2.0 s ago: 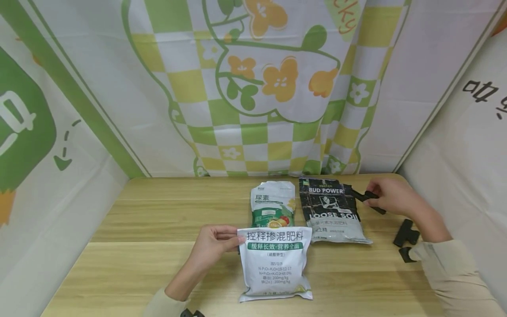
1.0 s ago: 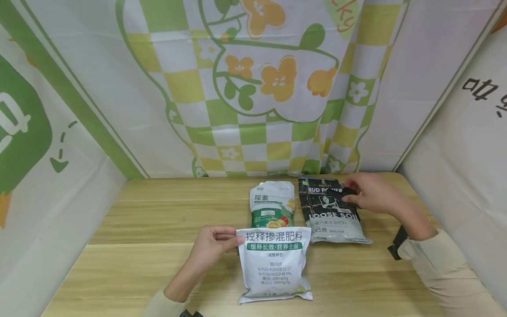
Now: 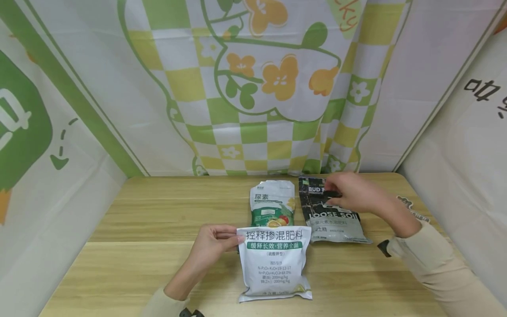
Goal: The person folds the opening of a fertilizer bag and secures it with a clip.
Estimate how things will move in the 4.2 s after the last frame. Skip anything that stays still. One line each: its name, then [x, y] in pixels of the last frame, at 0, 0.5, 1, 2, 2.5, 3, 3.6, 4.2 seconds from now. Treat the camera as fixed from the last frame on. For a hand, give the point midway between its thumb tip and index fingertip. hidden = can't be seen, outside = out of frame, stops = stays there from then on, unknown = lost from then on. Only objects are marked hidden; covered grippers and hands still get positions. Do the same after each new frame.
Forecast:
black bag clip: [327, 197] [315, 199] [306, 203] [287, 218] [281, 219] [278, 225] [276, 230] [274, 234]
right hand: [318, 198] [306, 200] [299, 203] [282, 217] [274, 218] [271, 220] [266, 222] [265, 226]

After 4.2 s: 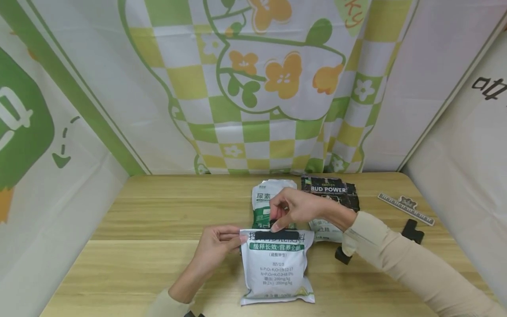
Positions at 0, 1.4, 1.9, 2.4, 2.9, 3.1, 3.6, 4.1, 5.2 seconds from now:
black bag clip: [276, 234] [276, 233] [276, 233] [276, 232] [276, 232] [276, 232] [276, 232] [276, 232] [268, 226]
right hand: [267, 226] [267, 223] [274, 222] [286, 232] [297, 251] [301, 264] [297, 279] [286, 277] [281, 266]

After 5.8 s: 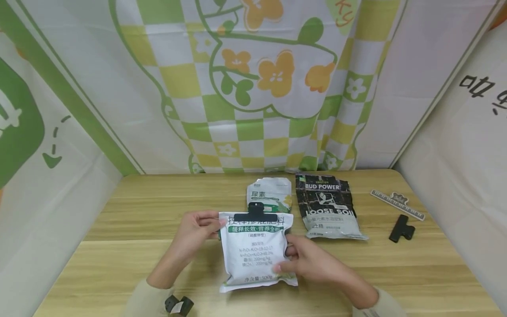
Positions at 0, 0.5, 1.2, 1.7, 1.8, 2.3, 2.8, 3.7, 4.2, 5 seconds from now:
black bag clip: [256, 214] [247, 205] [228, 196] [218, 190] [216, 188] [207, 185] [204, 186] stops
white fertilizer bag with green stripe: [256, 250] [247, 241] [227, 229] [217, 220] [215, 219] [204, 212] [200, 212] stops
left hand: [218, 217] [209, 209] [193, 199] [186, 194] [184, 192] [178, 189] [176, 190] [174, 190] [174, 190] [169, 187]
right hand: [267, 257] [258, 247] [237, 235] [226, 226] [224, 224] [214, 219] [211, 215] [209, 212] [211, 214] [213, 209]

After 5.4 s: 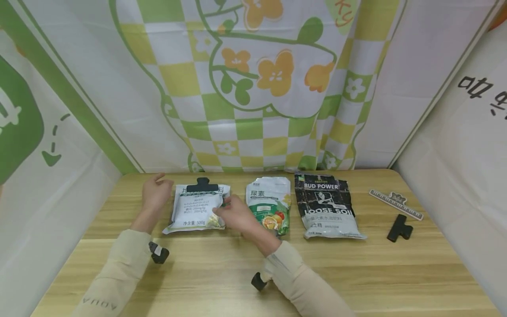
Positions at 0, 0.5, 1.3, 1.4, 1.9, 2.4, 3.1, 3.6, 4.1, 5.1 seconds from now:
green and white urea pouch with fruit picture: [269, 208] [269, 208] [269, 208] [269, 208] [269, 208] [267, 208] [268, 208] [267, 206] [267, 205] [269, 227]
left hand: [165, 176] [191, 172] [223, 186] [226, 189] [237, 196] [240, 197] [244, 201] [244, 200] [243, 198] [244, 216]
right hand: [215, 203] [227, 201] [271, 201] [274, 201] [281, 201] [274, 207] [272, 209] [272, 206] [276, 201] [277, 223]

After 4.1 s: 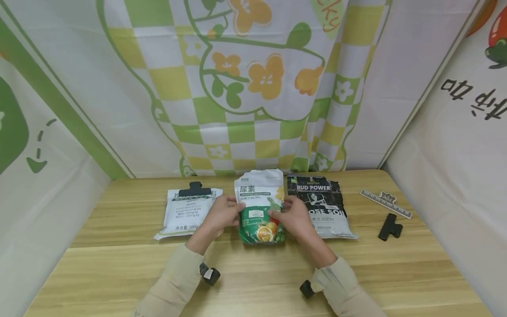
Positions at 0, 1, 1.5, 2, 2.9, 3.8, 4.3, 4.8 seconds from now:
green and white urea pouch with fruit picture: [260, 207] [262, 229] [261, 244] [260, 247] [260, 243] [261, 238] stops
left hand: [236, 201] [237, 218] [235, 235] [233, 233] [237, 224] [237, 224] [239, 220] [235, 224]
right hand: [269, 204] [270, 225] [270, 234] [273, 235] [274, 226] [269, 219] stops

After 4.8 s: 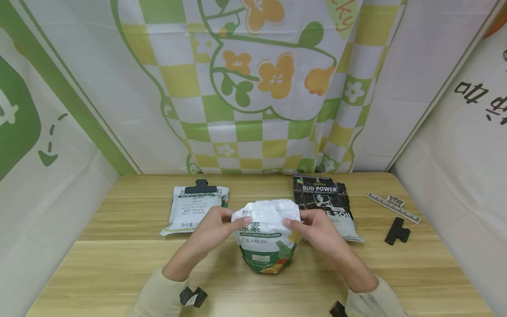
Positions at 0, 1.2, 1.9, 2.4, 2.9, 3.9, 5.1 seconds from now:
green and white urea pouch with fruit picture: [267, 238] [267, 244] [267, 250] stops
left hand: [241, 223] [246, 231] [245, 235] [244, 234] [245, 234] [241, 230] [243, 229]
right hand: [276, 220] [274, 232] [276, 236] [278, 235] [280, 237] [283, 231] [297, 219]

